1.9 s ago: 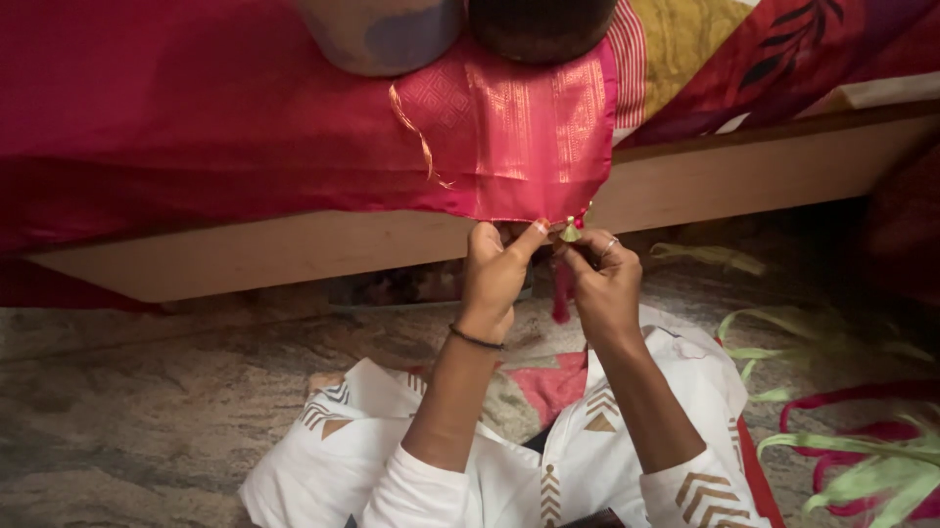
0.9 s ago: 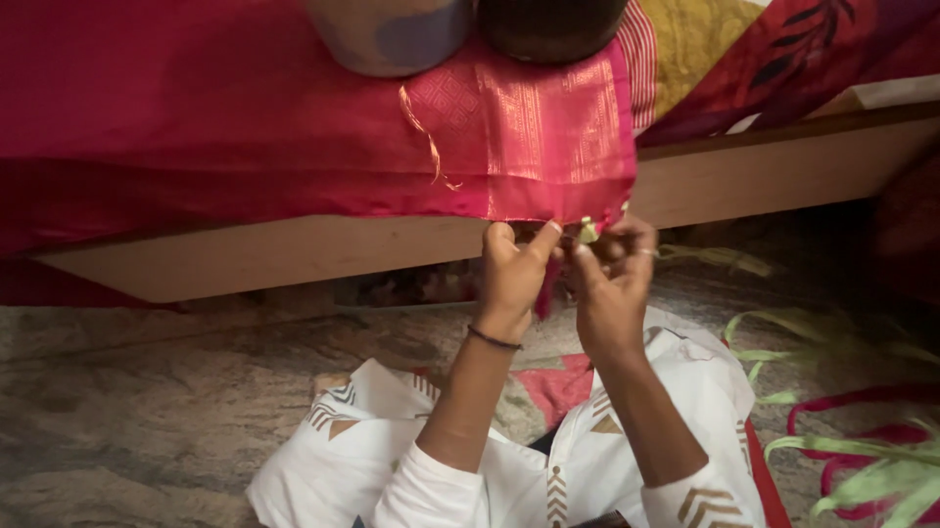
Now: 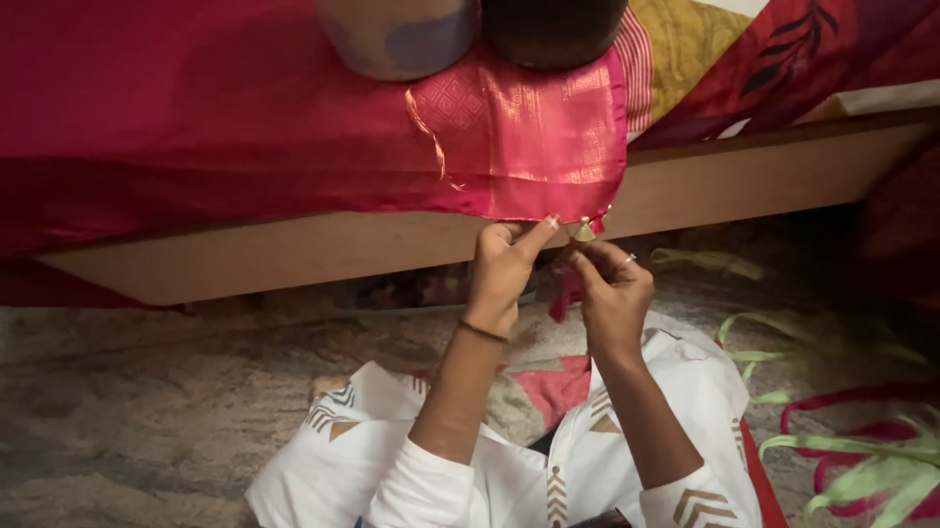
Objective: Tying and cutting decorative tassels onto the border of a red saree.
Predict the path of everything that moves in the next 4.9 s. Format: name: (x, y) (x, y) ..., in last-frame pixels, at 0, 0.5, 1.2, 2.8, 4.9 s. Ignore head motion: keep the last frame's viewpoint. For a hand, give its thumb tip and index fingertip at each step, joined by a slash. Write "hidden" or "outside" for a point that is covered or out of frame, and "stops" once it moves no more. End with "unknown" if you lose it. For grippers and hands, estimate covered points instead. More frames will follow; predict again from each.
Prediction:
pink silk thread bundle: (562, 296) (562, 303) (542, 303) (577, 304) (681, 339)
left hand: (551, 221)/(558, 224) (553, 220)/(562, 221) (560, 208)/(582, 222) (589, 217)/(606, 210) (578, 242)/(559, 244)
right hand: (573, 254)/(575, 242) (574, 252)/(570, 243) (581, 231)/(584, 216) (616, 158)/(611, 157) outside

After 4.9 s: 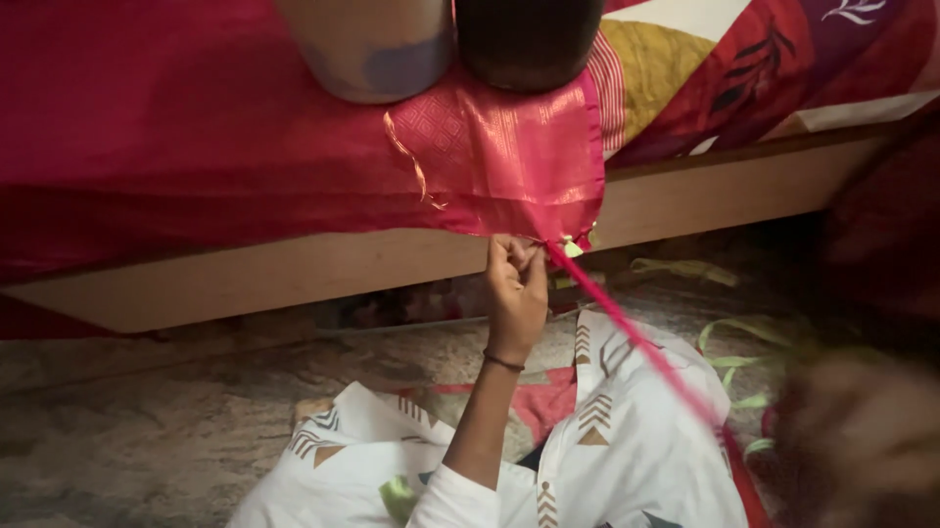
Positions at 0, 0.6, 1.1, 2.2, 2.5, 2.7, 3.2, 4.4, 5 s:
pink silk thread bundle: (639, 340) (549, 314) (521, 401) (579, 377) (621, 371) (649, 367) (677, 390) (641, 406) (640, 407)
brown comb: outside outside outside outside outside outside hidden (662, 413) (742, 422)
left hand: (541, 252)/(523, 255) (532, 247)/(513, 258) (484, 294)/(517, 299) (590, 348)/(587, 340) (675, 332)/(677, 328) (749, 285)/(762, 269) (641, 464)/(652, 464) (575, 437)/(587, 429) (573, 426)/(583, 414)
right hand: outside (566, 240)/(559, 272) (552, 447)/(523, 411) (644, 357)/(652, 344) outside outside (699, 455)/(690, 446) (674, 429)/(674, 408) (737, 387)/(751, 354)

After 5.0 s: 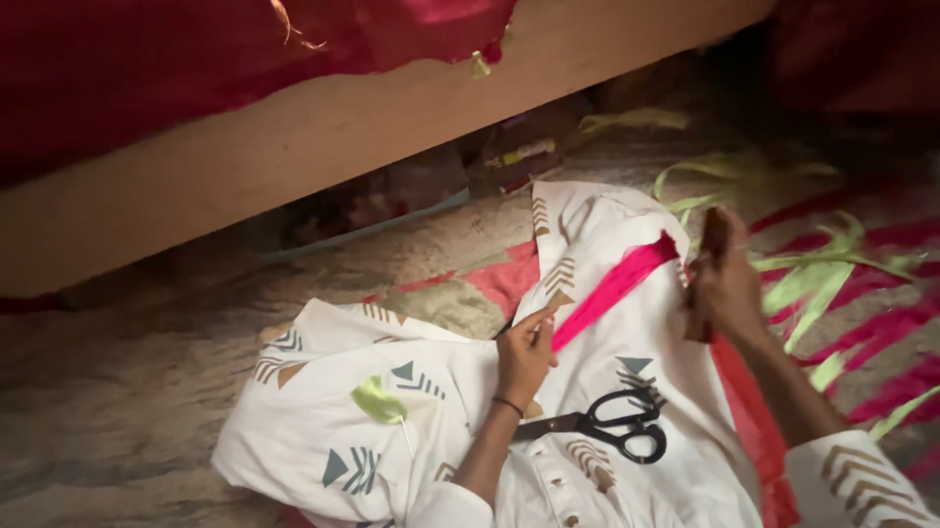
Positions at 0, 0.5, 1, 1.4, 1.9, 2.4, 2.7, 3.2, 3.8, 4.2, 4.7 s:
pink silk thread bundle: (614, 289) (603, 297) (602, 297) (595, 303) (600, 299) (599, 298) (598, 292) stops
brown comb: (707, 271) (619, 288) (643, 267) (671, 269) (652, 265) (634, 261) (624, 259) (674, 255) (668, 250) (665, 274) (667, 261)
left hand: (551, 321)/(560, 309) (533, 330)/(540, 320) (532, 334)/(539, 327) (529, 335)/(535, 326) (534, 332)/(536, 323) (535, 337)/(536, 327) (535, 337)/(537, 327) (537, 334)/(538, 327) (535, 337)/(536, 330) (536, 338)/(537, 328) (540, 343)/(541, 333)
right hand: (705, 249)/(717, 214) (645, 314)/(636, 292) (654, 285)/(649, 261) (676, 291)/(664, 252) (668, 244)/(670, 229) (674, 285)/(667, 251) (661, 295)/(642, 263) (671, 288)/(667, 276) (686, 291)/(676, 291) (679, 294)/(666, 273) (708, 292)/(693, 266)

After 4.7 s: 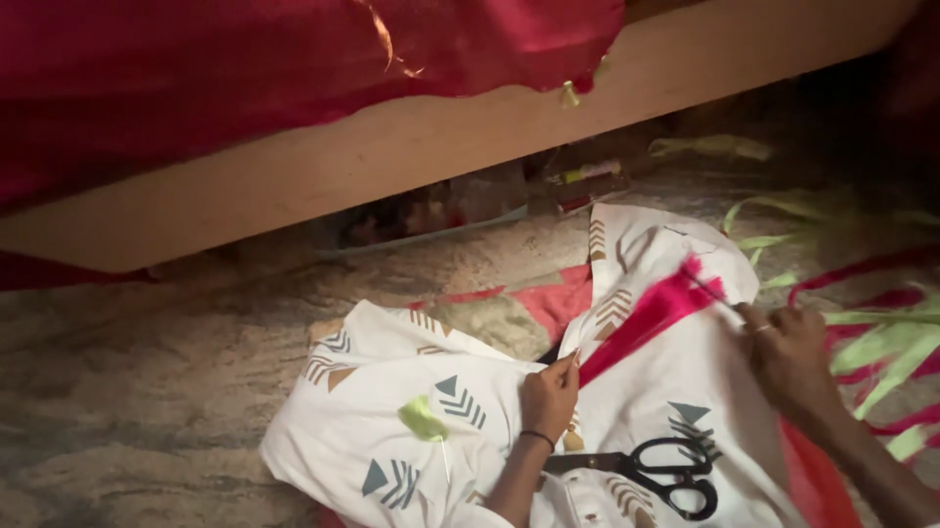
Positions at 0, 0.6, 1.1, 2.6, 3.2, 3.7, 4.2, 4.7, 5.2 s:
pink silk thread bundle: (646, 320) (645, 318) (643, 319) (640, 323) (639, 322) (626, 324) (634, 322) (636, 324) (634, 330)
brown comb: (723, 301) (721, 311) hidden (762, 290) (714, 304) (681, 326) (608, 369) (663, 350) (777, 331)
left hand: (575, 365)/(576, 355) (572, 363)/(574, 353) (572, 363)/(575, 354) (565, 362)/(562, 343) (564, 362)/(561, 343) (552, 359)/(551, 345) (553, 363)/(554, 347) (548, 361)/(545, 350) (545, 366)/(543, 357)
right hand: (763, 334)/(748, 305) (727, 345)/(697, 313) (703, 359)/(699, 335) (770, 296)/(769, 276) (734, 337)/(720, 299) (706, 364)/(691, 329) (665, 399)/(633, 359) (711, 385)/(688, 349) (765, 361)/(762, 336)

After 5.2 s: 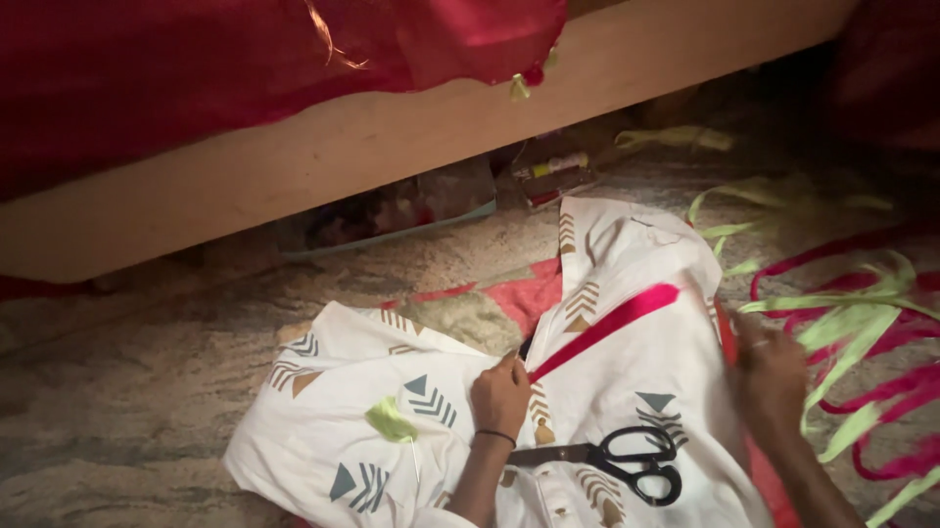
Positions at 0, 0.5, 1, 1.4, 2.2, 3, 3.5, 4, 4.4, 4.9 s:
red silk saree with gold border: (276, 53) (276, 53) (276, 53) (259, 62) (272, 59) (272, 56) (274, 56) stops
pink silk thread bundle: (605, 326) (604, 327) (573, 296) (549, 221) (503, 205) (496, 209) (496, 201) (497, 211) (477, 217) (504, 201)
brown comb: (730, 326) (559, 382) stops
left hand: (520, 364)/(518, 355) (510, 325)/(520, 314) (544, 229)/(548, 231) (465, 107)/(463, 98) (464, 122)/(464, 114) (464, 120)/(464, 113) (464, 120)/(463, 115) (463, 120)/(463, 114) (465, 122)/(467, 121) (485, 120)/(473, 113)
right hand: (729, 352)/(725, 328) (656, 347)/(658, 339) (553, 212)/(549, 206) (516, 161)/(511, 147) (495, 147)/(492, 141) (493, 147)/(490, 133) (497, 149)/(496, 141) (493, 145)/(489, 132) (483, 142)/(492, 123) (514, 101)/(499, 107)

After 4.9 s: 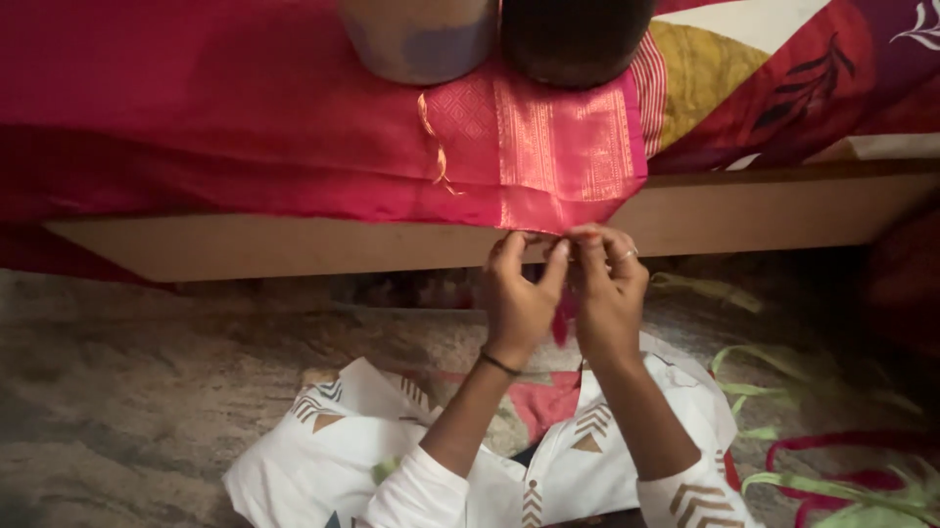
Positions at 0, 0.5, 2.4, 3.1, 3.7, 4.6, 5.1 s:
pink silk thread bundle: (561, 317) (556, 326) (697, 288) (534, 350) (565, 259) (546, 283) (561, 298)
brown comb: (599, 521) (599, 521) (599, 521) (599, 521) (599, 521) (593, 478) (742, 289)
left hand: (562, 248)/(553, 238) (567, 237)/(577, 225) (575, 251)/(554, 243) (553, 253)/(528, 256) (550, 267)/(548, 244) (558, 239)/(564, 240) (555, 237)/(565, 236)
right hand: (591, 237)/(575, 236) (587, 216)/(578, 210) outside (530, 395)/(526, 396) (564, 259)/(553, 258) (605, 485)/(591, 478) (641, 310)/(612, 281)

